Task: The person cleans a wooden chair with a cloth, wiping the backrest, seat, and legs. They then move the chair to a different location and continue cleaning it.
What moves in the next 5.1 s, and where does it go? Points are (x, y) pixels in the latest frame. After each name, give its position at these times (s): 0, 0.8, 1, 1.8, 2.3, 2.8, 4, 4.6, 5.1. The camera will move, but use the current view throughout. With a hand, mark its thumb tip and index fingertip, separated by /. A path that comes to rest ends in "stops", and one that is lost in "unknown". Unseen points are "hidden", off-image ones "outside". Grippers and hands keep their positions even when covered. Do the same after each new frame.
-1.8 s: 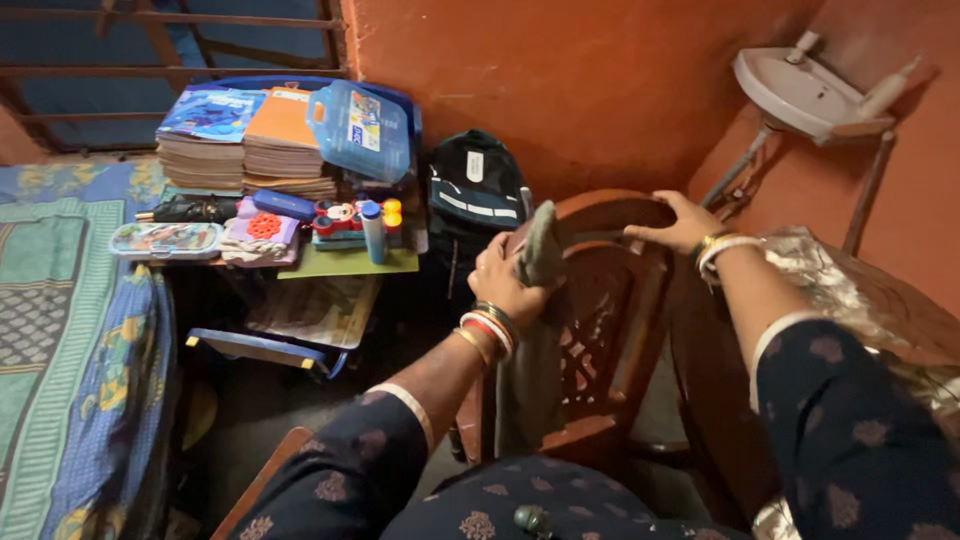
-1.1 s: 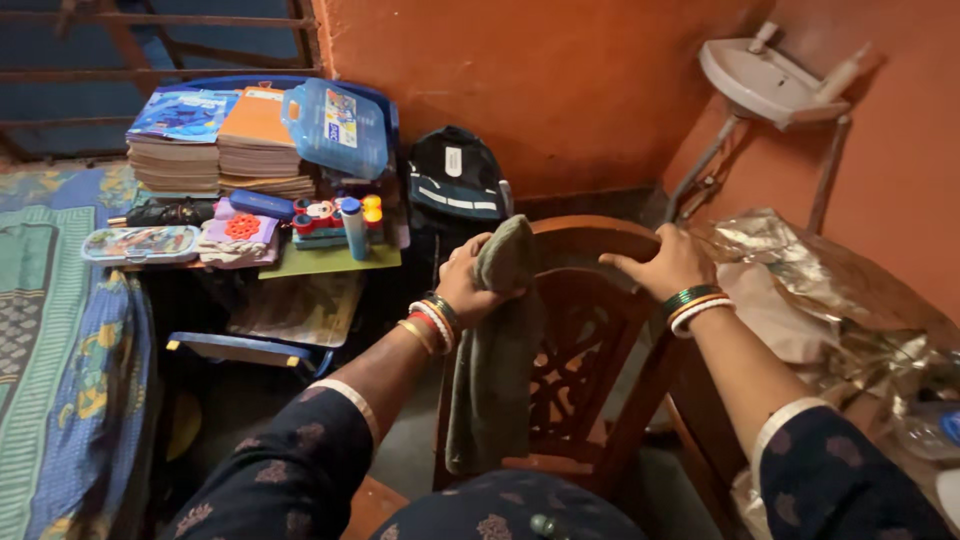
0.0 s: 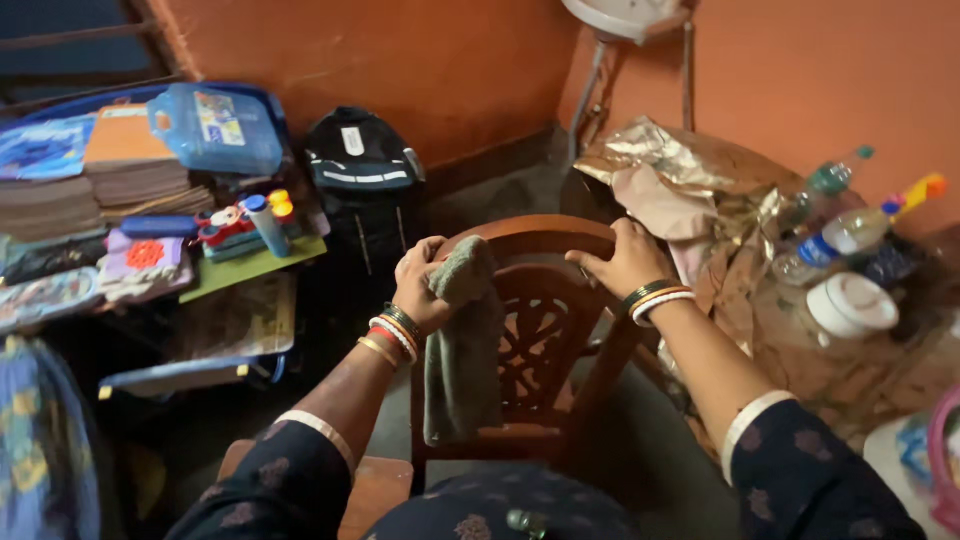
carved wooden chair: (525, 360) (637, 438) (669, 433) outside (752, 500) (730, 506) (785, 475) (788, 463) (778, 456)
green cloth: (462, 330) (559, 378) (612, 384) (794, 482) (686, 409) (598, 368) (704, 432) (737, 374) (743, 363)
left hand: (470, 293)/(464, 263) (585, 356)/(599, 327) (643, 358)/(668, 326) (778, 468)/(824, 436) (745, 401)/(746, 345) (633, 353)/(604, 326) (763, 361)/(754, 325) (782, 388)/(816, 359) (783, 390)/(808, 382)
right hand: (568, 258)/(613, 236) (719, 369)/(763, 347) (788, 371)/(828, 353) (927, 513)/(954, 488) (865, 481)/(921, 490) (888, 467)/(935, 428) (900, 398)/(944, 373) (913, 395)/(947, 390) (905, 394)/(941, 391)

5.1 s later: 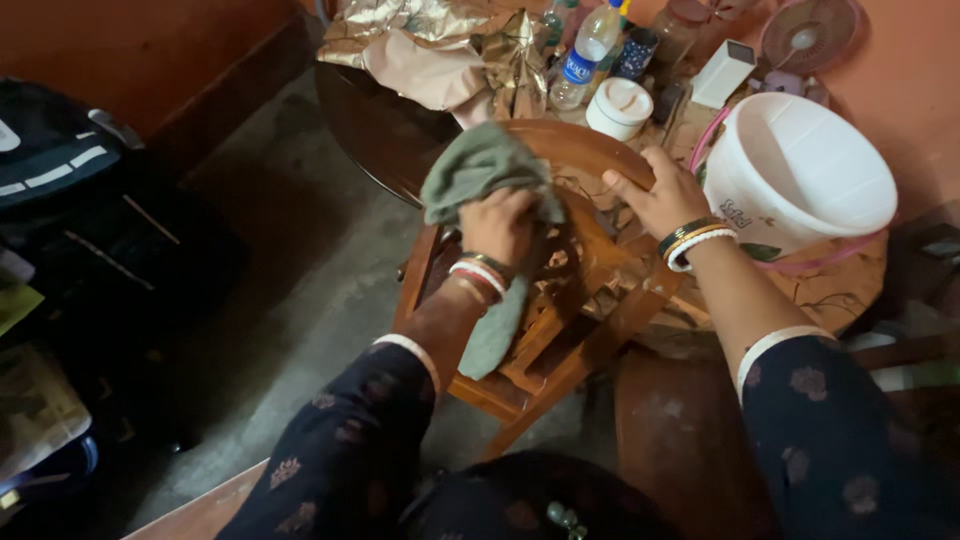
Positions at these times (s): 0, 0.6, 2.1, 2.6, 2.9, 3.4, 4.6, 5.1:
carved wooden chair: (547, 278) (534, 290) (524, 283) (525, 303) (533, 291) (550, 286) stops
green cloth: (487, 210) (546, 246) (509, 320) (527, 350) (531, 330) (537, 333) (629, 412) (636, 410)
left hand: (527, 219)/(541, 202) (549, 239)/(580, 224) (541, 334)/(553, 308) (576, 275)/(596, 259) (598, 240)/(603, 216) (609, 248)/(608, 225) (614, 221)/(641, 177) (567, 256)/(589, 212)
right hand: (609, 177)/(638, 161) (609, 183)/(640, 165) (611, 191)/(643, 172) (629, 192)/(647, 164) (646, 204)/(675, 182) (585, 262)/(593, 261) (754, 373)/(763, 369) (740, 374)/(741, 373)

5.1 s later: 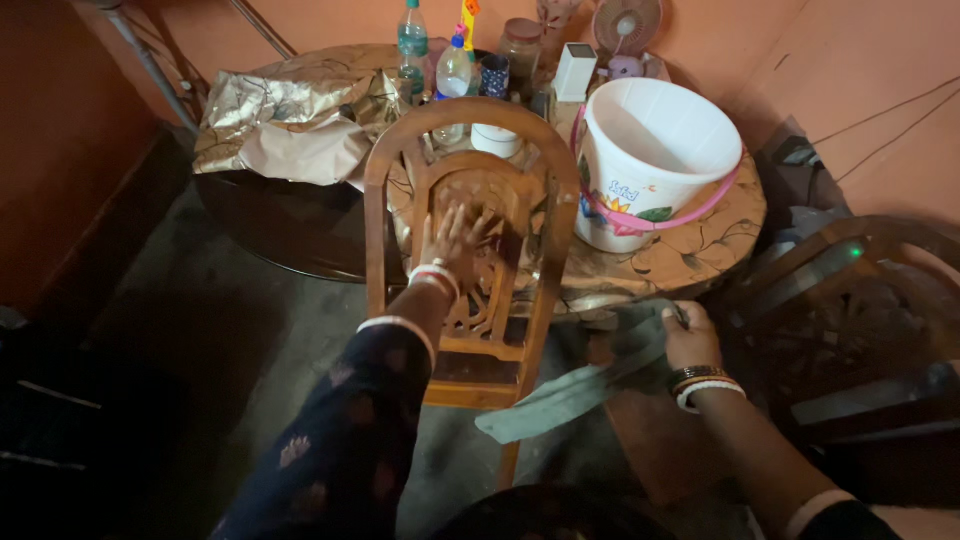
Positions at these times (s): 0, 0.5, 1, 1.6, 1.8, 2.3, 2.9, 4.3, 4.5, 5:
green cloth: (593, 378) (581, 368) (548, 330) (482, 364) (479, 416) (486, 338) (490, 409) (457, 485) (454, 487) (451, 423)
left hand: (477, 264)/(481, 217) (461, 348)/(442, 286) (416, 399)/(375, 331) (400, 473)/(344, 421) (390, 502)/(326, 449) (350, 525)/(287, 477) outside/(268, 491) outside outside outside
right hand: (665, 310)/(667, 308) (640, 284)/(637, 294) (596, 232)/(594, 237) (494, 300)/(479, 266) (498, 346)/(467, 330) (496, 232)/(475, 200) (494, 336)/(492, 319) (478, 420)/(451, 410) (477, 416)/(451, 405) (464, 336)/(456, 326)

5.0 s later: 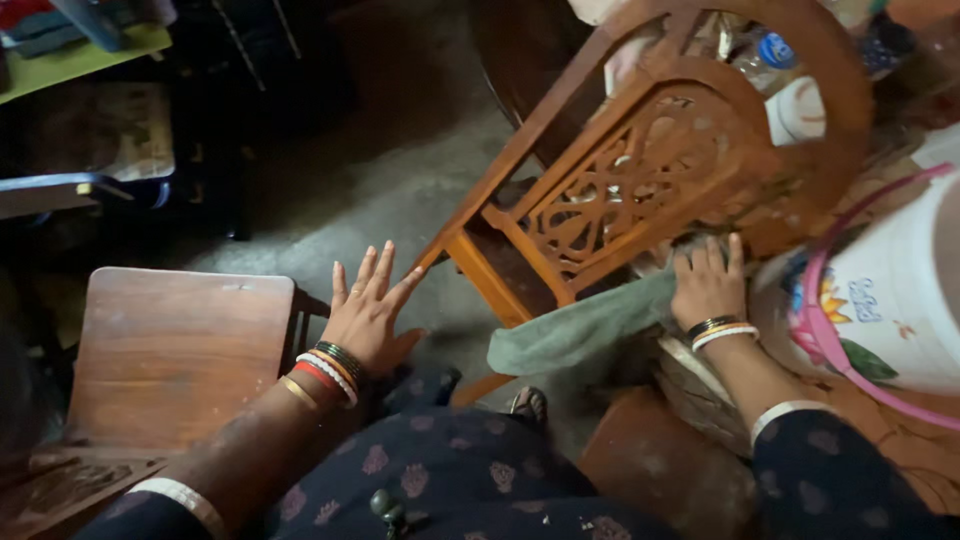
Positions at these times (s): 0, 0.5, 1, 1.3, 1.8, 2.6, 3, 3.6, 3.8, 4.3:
green cloth: (593, 322) (528, 359) (539, 350) (543, 346) (522, 361) (549, 334) (510, 330) (486, 320) (485, 311) (493, 304)
left hand: (420, 336)/(418, 265) (401, 339)/(395, 275) (399, 341)/(394, 279) (398, 342)/(395, 278) (404, 341)/(398, 275) (407, 344)/(397, 282) (392, 346)/(378, 280) (351, 349)/(333, 290) (353, 348)/(335, 286) (364, 339)/(348, 277)
right hand: (683, 276)/(681, 262) (592, 315)/(594, 304) (588, 312)/(592, 310) (585, 314)/(589, 310) (574, 344)/(573, 326) (611, 301)/(609, 300) (546, 285)/(553, 278) (507, 253)/(510, 244) (502, 235)/(507, 238) (532, 275)/(532, 260)

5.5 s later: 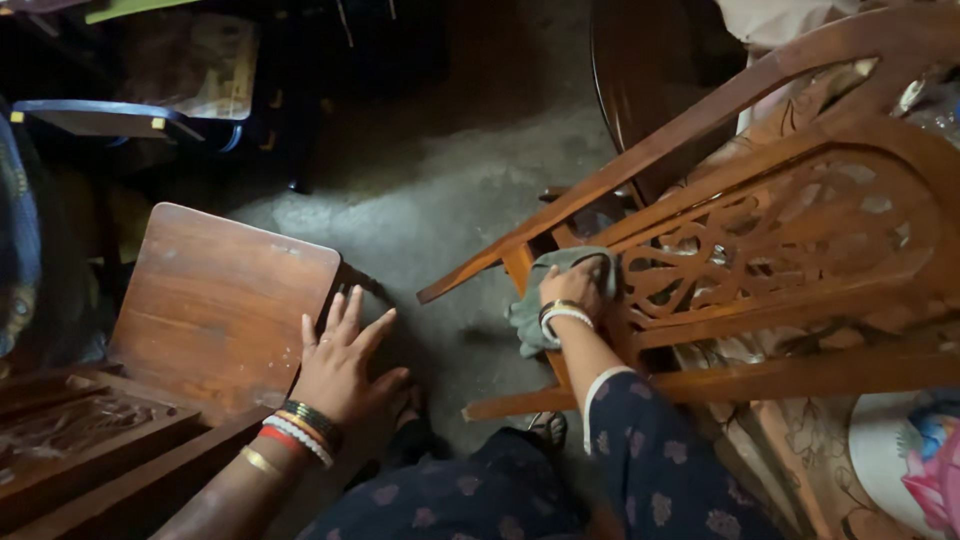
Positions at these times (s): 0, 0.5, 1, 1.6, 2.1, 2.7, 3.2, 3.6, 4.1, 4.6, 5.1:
green cloth: (552, 293) (544, 305) (558, 307) (581, 346) (583, 347) (581, 354) (572, 350) (569, 362) (574, 361) (551, 335) (521, 285)
left hand: (402, 373)/(393, 307) (402, 370)/(390, 306) (395, 382)/(382, 317) (432, 367)/(428, 301) (433, 370)/(429, 303) (433, 373)/(431, 303) (439, 374)/(436, 308) (453, 375)/(454, 307) (463, 383)/(464, 320) (434, 385)/(427, 326) (414, 380)/(410, 323)
right hand: (553, 269)/(602, 260) (556, 259)/(584, 274) (589, 284)/(599, 274) (647, 336)/(647, 312) (635, 323)/(639, 318) (652, 328)/(655, 327) (635, 327)/(638, 312) (614, 359)/(624, 352) (637, 349)/(642, 350) (533, 306)/(573, 298) (508, 257)/(528, 243)

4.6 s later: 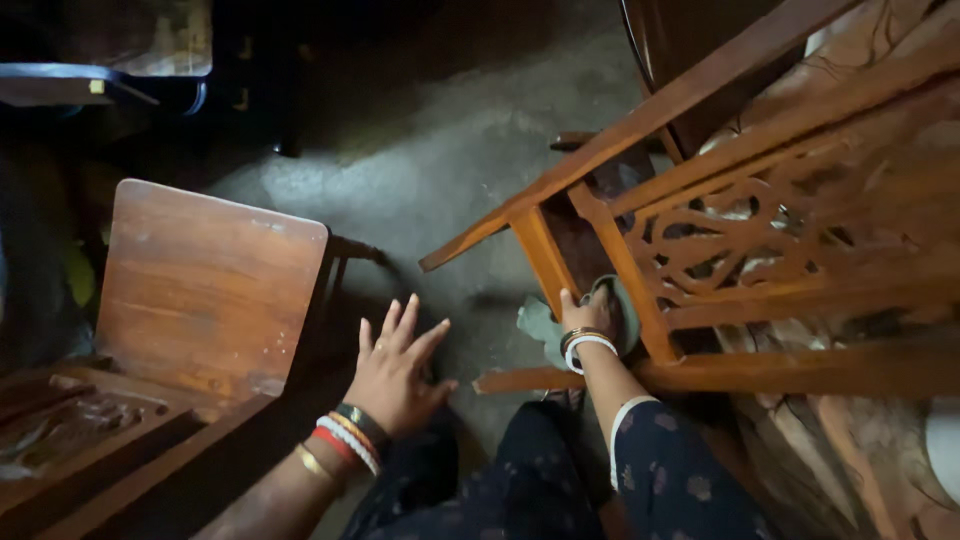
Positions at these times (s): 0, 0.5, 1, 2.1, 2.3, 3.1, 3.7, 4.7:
green cloth: (578, 322) (547, 268) (559, 320) (553, 262) (563, 307) (571, 385) (778, 421) (858, 398)
left hand: (453, 388)/(445, 322) (430, 381)/(426, 316) (452, 375)/(451, 308) (440, 382)/(437, 315) (448, 381)/(447, 315) (461, 394)/(465, 315) (587, 412)/(610, 306) (619, 397)/(650, 286)
right hand: (560, 292)/(604, 283) (534, 237)/(556, 221) (575, 342)/(605, 330) (541, 265)/(564, 241) (562, 319)/(582, 292) (594, 389)/(604, 358) outside outside

